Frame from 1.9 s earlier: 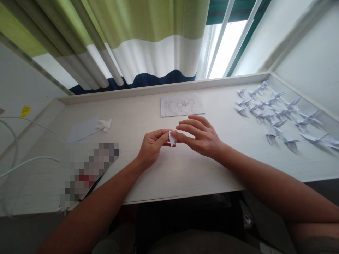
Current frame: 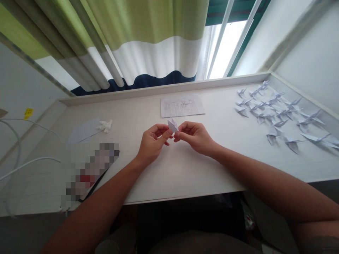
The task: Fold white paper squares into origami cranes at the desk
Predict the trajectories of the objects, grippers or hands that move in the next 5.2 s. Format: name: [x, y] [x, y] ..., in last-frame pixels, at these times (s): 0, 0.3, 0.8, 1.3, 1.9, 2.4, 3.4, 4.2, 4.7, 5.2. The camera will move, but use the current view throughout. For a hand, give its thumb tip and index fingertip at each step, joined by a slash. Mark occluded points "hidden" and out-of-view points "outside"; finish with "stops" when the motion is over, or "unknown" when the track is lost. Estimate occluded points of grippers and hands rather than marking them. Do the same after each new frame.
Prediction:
white origami paper crane: [173, 127] [174, 130] [173, 131] [173, 129] [174, 127] [173, 128] [174, 130] [172, 129] [169, 128] [175, 135]
left hand: [175, 130]/[171, 130] [178, 135]/[173, 136] [178, 138]/[175, 138] [175, 132]/[173, 132] [174, 135]/[175, 131] [172, 131]/[173, 129] [180, 135]/[176, 137] [178, 133]/[176, 134] [173, 131]/[175, 130] [179, 139]/[179, 139]
right hand: [173, 135]/[178, 136] [176, 133]/[179, 140] [176, 130]/[178, 132] [175, 134]/[175, 131] [175, 132]/[174, 130] [172, 133]/[177, 132] [175, 133]/[177, 127] [173, 137]/[173, 140] [177, 137]/[170, 140] [179, 130]/[178, 132]

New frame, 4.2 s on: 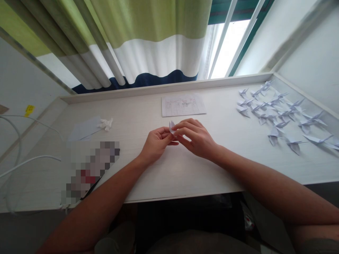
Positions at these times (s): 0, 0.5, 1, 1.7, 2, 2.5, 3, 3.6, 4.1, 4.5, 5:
white origami paper crane: [173, 128] [170, 127] [176, 134] [181, 141] [178, 138] [173, 131] stops
left hand: [179, 132]/[177, 133] [174, 130]/[176, 130] [180, 139]/[180, 139] [179, 147]/[184, 137] [179, 139]/[181, 137] [177, 134]/[175, 134] [175, 132]/[174, 136] [175, 131]/[175, 132] [174, 128]/[170, 130] stops
right hand: [174, 136]/[174, 139] [178, 137]/[171, 139] [180, 129]/[179, 131] [180, 137]/[183, 140] [178, 135]/[179, 139] [175, 133]/[176, 134] [175, 132]/[176, 135] [177, 129]/[176, 131] [176, 131]/[175, 132] stops

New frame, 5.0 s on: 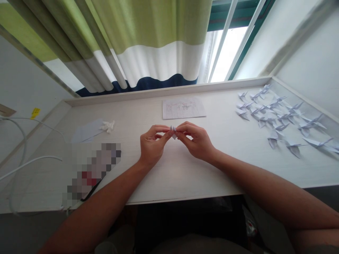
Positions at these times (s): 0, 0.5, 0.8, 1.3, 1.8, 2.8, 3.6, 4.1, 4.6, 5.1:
left hand: [174, 131]/[171, 131] [175, 131]/[172, 129] [175, 131]/[171, 131] [175, 129]/[173, 130] [176, 130]/[173, 132] [174, 130]/[172, 133] [179, 135]/[175, 133] [176, 135]/[173, 136] [177, 134]/[174, 134] [179, 137]/[175, 141]

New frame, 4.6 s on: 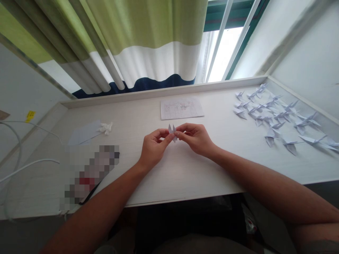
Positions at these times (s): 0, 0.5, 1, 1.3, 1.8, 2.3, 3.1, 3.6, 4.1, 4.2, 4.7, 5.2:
white origami paper crane: [173, 133] [174, 136] [176, 142] [175, 141] [173, 140] [172, 141] [169, 138] [169, 138] [166, 140] [168, 139] [173, 140] [175, 140]
left hand: [175, 135]/[172, 135] [177, 137]/[173, 142] [180, 144]/[175, 148] [178, 144]/[172, 148] [173, 139]/[171, 143] [172, 140]/[169, 145] [171, 136]/[171, 138] [173, 136]/[173, 137] [175, 138]/[177, 134] [175, 138]/[176, 134] [177, 140]/[177, 138] [178, 140]/[178, 138]
right hand: [173, 133]/[173, 133] [175, 134]/[175, 135] [176, 139]/[181, 142] [183, 122]/[182, 133] [174, 138]/[180, 138] [173, 140]/[176, 140] [172, 137]/[174, 135] [174, 136]/[176, 138] [179, 134]/[177, 140] [180, 136]/[176, 137] [181, 141]/[179, 142] [180, 139]/[179, 142]

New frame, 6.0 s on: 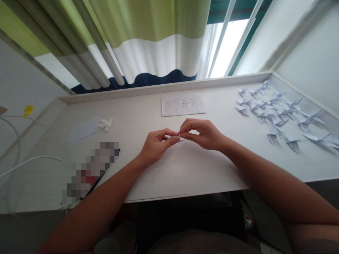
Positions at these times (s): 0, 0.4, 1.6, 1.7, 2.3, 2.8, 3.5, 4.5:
white origami paper crane: [176, 137] [177, 137] [177, 137] [178, 136] [178, 136] [178, 136] [176, 135] [175, 129]
left hand: [181, 139]/[179, 137] [181, 138]/[180, 137] [176, 134]/[174, 136] [176, 135]/[173, 136] [172, 129]/[173, 137] [175, 134]/[173, 136] stops
right hand: [180, 136]/[180, 137] [180, 136]/[182, 138] [176, 140]/[182, 140] [176, 140]/[183, 140] [175, 139]/[183, 139] [176, 141]/[183, 139] [175, 142]/[181, 139] [175, 129]/[176, 132]

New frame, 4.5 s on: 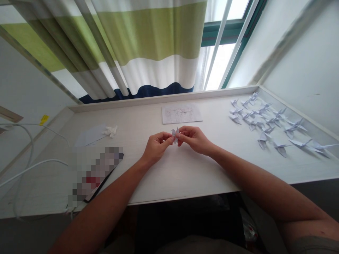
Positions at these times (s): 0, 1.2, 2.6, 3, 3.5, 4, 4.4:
white origami paper crane: [175, 135] outside [234, 177] [328, 168] [333, 163] outside hidden
left hand: [176, 138]/[174, 140] [207, 203]/[204, 180] [218, 155]/[209, 149] [293, 162]/[292, 160] [292, 160]/[307, 159] [232, 145]/[236, 148] [106, 143]/[117, 138]
right hand: [175, 135]/[176, 138] [211, 201]/[200, 184] [222, 165]/[217, 167] [291, 162]/[298, 172] [300, 156]/[315, 166] [259, 148]/[261, 149] [137, 139]/[135, 137]

